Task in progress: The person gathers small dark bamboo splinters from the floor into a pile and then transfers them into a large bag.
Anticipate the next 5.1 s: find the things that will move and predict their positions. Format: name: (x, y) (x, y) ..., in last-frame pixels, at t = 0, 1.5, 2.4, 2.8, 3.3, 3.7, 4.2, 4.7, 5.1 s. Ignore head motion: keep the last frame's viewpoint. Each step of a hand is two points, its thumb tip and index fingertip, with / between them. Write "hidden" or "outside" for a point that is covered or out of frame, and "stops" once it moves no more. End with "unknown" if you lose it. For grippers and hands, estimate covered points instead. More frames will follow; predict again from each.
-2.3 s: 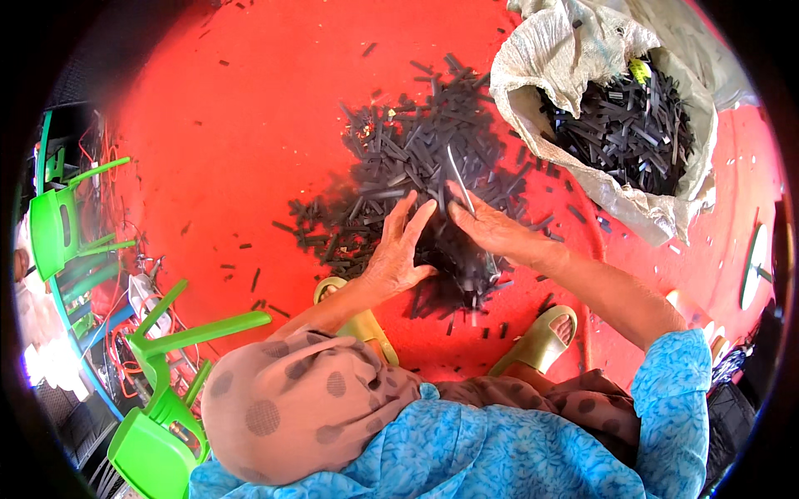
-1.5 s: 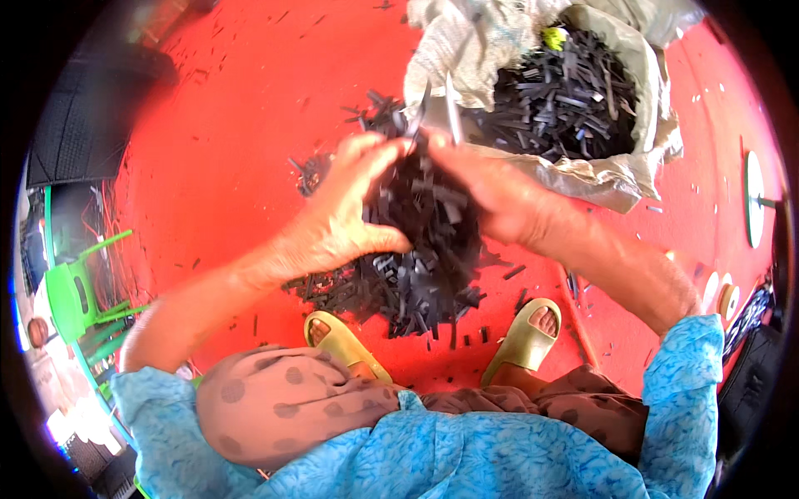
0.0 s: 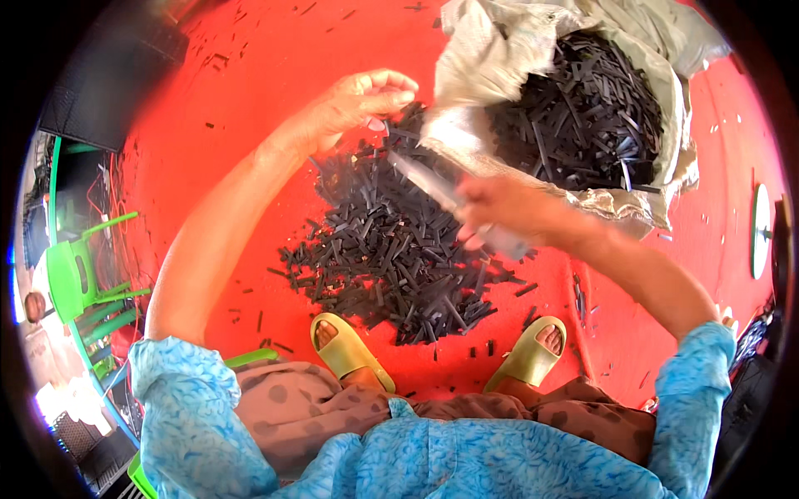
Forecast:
metal knife: (443, 193) (475, 226) (493, 191) (655, 121) (671, 103) (556, 184) (466, 204) (401, 220) (424, 94)
large white woven sack: (564, 112) (564, 112) (564, 112) (564, 112) (564, 119) (561, 109) (575, 125) stops
pile of dark bamboo splinters: (393, 243) (418, 254) (435, 234) (619, 97) (402, 251) (402, 251) (409, 262) (399, 219) (400, 204)
left hand: (405, 92)/(410, 84) (374, 277)/(383, 211) (449, 255)/(449, 179) (626, 129)/(628, 74) (469, 98)/(478, 88) (378, 36)/(375, 38) (389, 348)/(397, 345) (362, 213)/(367, 205) (338, 165)/(347, 136)
right hand: (464, 211)/(450, 207) (474, 249)/(467, 219) (469, 213)/(451, 193) (653, 85)/(624, 78) (659, 102)/(650, 85) (565, 191)/(547, 172) (467, 346)/(467, 342) (434, 216)/(429, 211) (440, 104)/(440, 100)

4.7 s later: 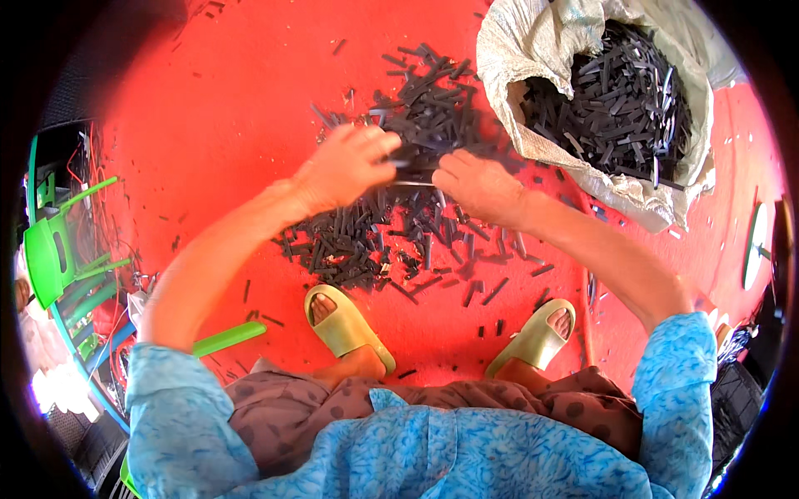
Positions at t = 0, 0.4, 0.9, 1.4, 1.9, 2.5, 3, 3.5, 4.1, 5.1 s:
metal knife: (418, 183) (453, 49) (490, 125) (470, 160) (429, 128) (440, 136) (679, 83) (688, 119) (470, 316) (408, 272)
large white woven sack: (599, 110) (599, 110) (599, 110) (599, 110) (599, 110) (599, 110) (599, 110) (606, 103) (601, 88) (601, 88)
pile of dark bamboo splinters: (409, 181) (410, 165) (408, 177) (408, 176) (405, 174) (406, 174) (598, 76) (407, 201) (407, 201) (385, 182)
left hand: (374, 173)/(380, 163) (345, 118)/(357, 86) (322, 219)/(334, 147) (353, 218)/(344, 144) (390, 203)/(383, 131) (406, 203)/(413, 138) (632, 125)/(644, 51) (518, 63)/(515, 43) (472, 77)/(446, 54) (289, 60)/(284, 44)
right hand: (455, 182)/(451, 175) (470, 61)/(470, 57) (507, 151)/(507, 148) (487, 189)/(485, 162) (427, 163)/(425, 138) (416, 159)/(408, 141) (668, 74)/(630, 52) (690, 122)/(678, 114) (484, 313)/(480, 309) (442, 272)/(432, 264)

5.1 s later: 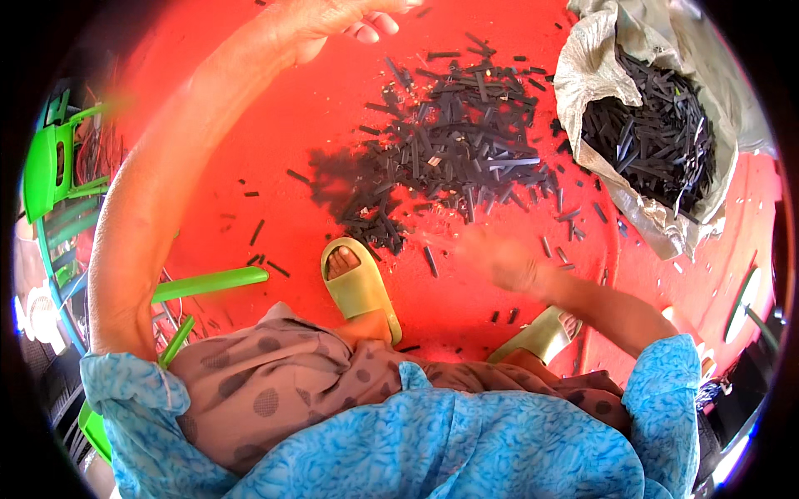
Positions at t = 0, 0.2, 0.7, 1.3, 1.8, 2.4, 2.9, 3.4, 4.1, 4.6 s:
metal knife: (439, 243) (423, 255) (412, 262) (394, 182) (379, 206) (327, 214) (324, 104) (344, 184) (373, 49) (426, 152)
pile of dark bamboo splinters: (443, 147) (442, 147) (446, 144) (437, 144) (437, 145) (437, 139) (441, 129) (447, 130) (473, 149) (471, 164)
left hand: outside (411, 1)/outside (360, 18)/(352, 5) (337, 28)/(331, 13) (310, 42)/(307, 28) (301, 43)/(299, 34) (288, 27)/(291, 24) (286, 19)/(289, 18) (262, 65)/(271, 52) (257, 77)/(266, 67)
right hand: (472, 250)/(465, 240) (451, 268)/(448, 259) (434, 269)/(431, 260) (422, 199)/(419, 191) (414, 226)/(409, 218) (359, 223)/(351, 212) (291, 143)/(285, 140) (343, 178)/(345, 175) (404, 34)/(401, 33) (460, 135)/(456, 130)

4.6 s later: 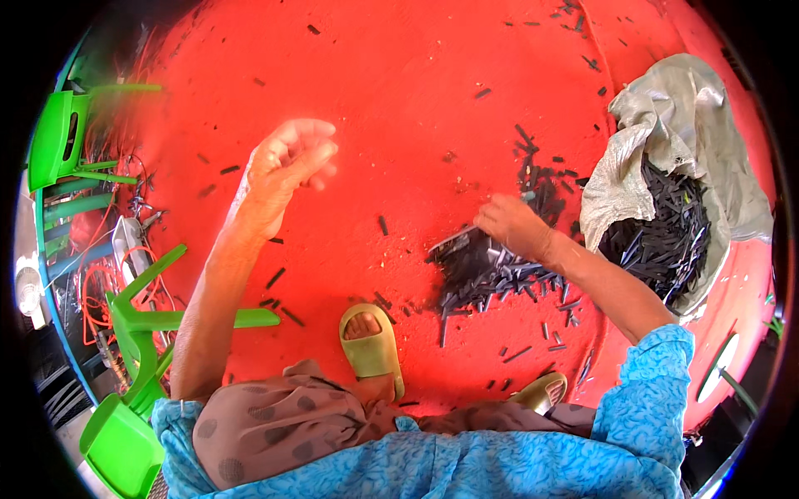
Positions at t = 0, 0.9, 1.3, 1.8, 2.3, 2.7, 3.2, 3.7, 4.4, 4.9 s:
metal knife: (457, 236) (479, 227) (518, 222) (558, 218) (589, 216) (549, 228) (551, 257) (470, 277) (469, 292) (538, 231)
large white woven sack: (668, 200) (668, 200) (665, 233) (678, 247) (677, 249) (673, 245) (662, 239) (654, 233) stops
pile of dark bamboo splinters: (497, 256) (490, 268) (502, 263) (494, 258) (503, 257) (483, 256) (473, 249) (475, 253) (480, 243) (487, 245)
left hand: (323, 144)/(330, 129) (608, 189)/(589, 128) (676, 200)/(664, 185) (726, 219)/(726, 207) (714, 237)/(713, 226) (704, 230)/(702, 210) (665, 216)/(657, 203) (623, 197)/(611, 190) (558, 214)/(550, 161) (437, 264)/(498, 198)
right hand: (490, 225)/(488, 220) (509, 230)/(509, 223) (551, 198)/(546, 187) (571, 189)/(572, 187) (591, 244)/(592, 240) (559, 266)/(563, 260) (535, 291)/(540, 280) (500, 303)/(500, 296) (501, 300)/(503, 292) (528, 267)/(557, 229)

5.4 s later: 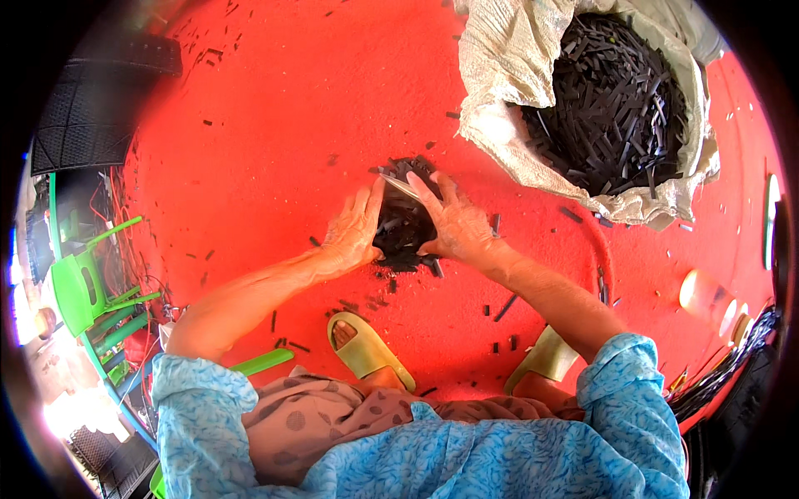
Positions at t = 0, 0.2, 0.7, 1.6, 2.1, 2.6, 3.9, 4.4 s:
metal knife: (404, 188) (394, 192) (403, 174) (654, 56) (545, 186) (532, 190) (636, 127) (680, 138)
pile of dark bamboo splinters: (406, 218) (401, 218) (406, 212) (648, 68) (408, 228) (414, 231) (443, 240) (443, 240)
left hand: (377, 249)/(377, 176) (379, 238)/(379, 184) (400, 227)/(398, 177) (647, 108)/(614, 1) (427, 162)/(411, 128) (420, 277)/(466, 235) (578, 197)/(588, 177) (406, 63)/(391, 36)
right hand: (429, 243)/(416, 170) (414, 241)/(411, 167) (410, 223)/(410, 181) (662, 97)/(670, 53) (571, 218)/(553, 183) (560, 215)/(545, 191) (644, 157)/(629, 138) (691, 117)/(672, 102)

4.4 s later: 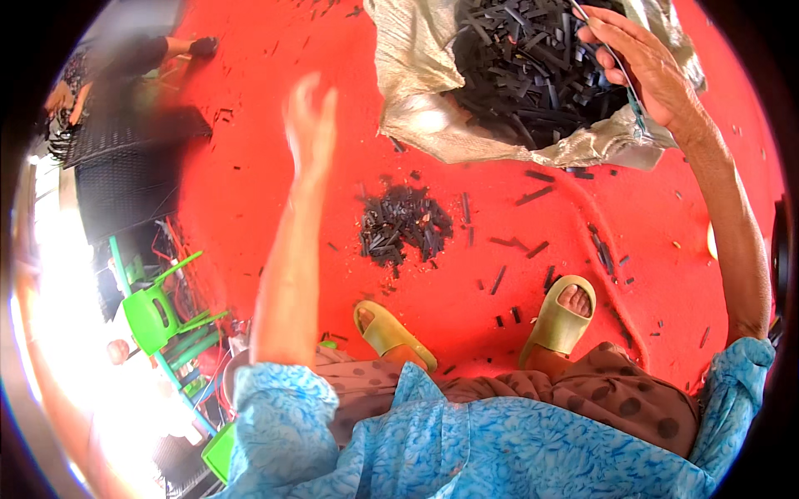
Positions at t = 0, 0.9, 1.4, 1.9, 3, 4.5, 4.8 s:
metal knife: (605, 52) (567, 73) (557, 65) (551, 55) (601, 69) (590, 75) (590, 75)
pile of dark bamboo splinters: (403, 225) (422, 220) (418, 217) (419, 216) (421, 211) (410, 212) (407, 210)
left hand: (339, 95)/(322, 78) (426, 192)/(389, 169) (422, 237)/(422, 200) (405, 219)/(407, 204) (469, 214)/(472, 201) (413, 219)/(401, 197) (410, 215)/(401, 199)
right hand: (600, 22)/(584, 18) (537, 29)/(517, 29) (538, 38)/(525, 43) (547, 46)/(529, 50) (571, 24)/(551, 20) (563, 38)/(546, 34) (563, 39)/(546, 37)

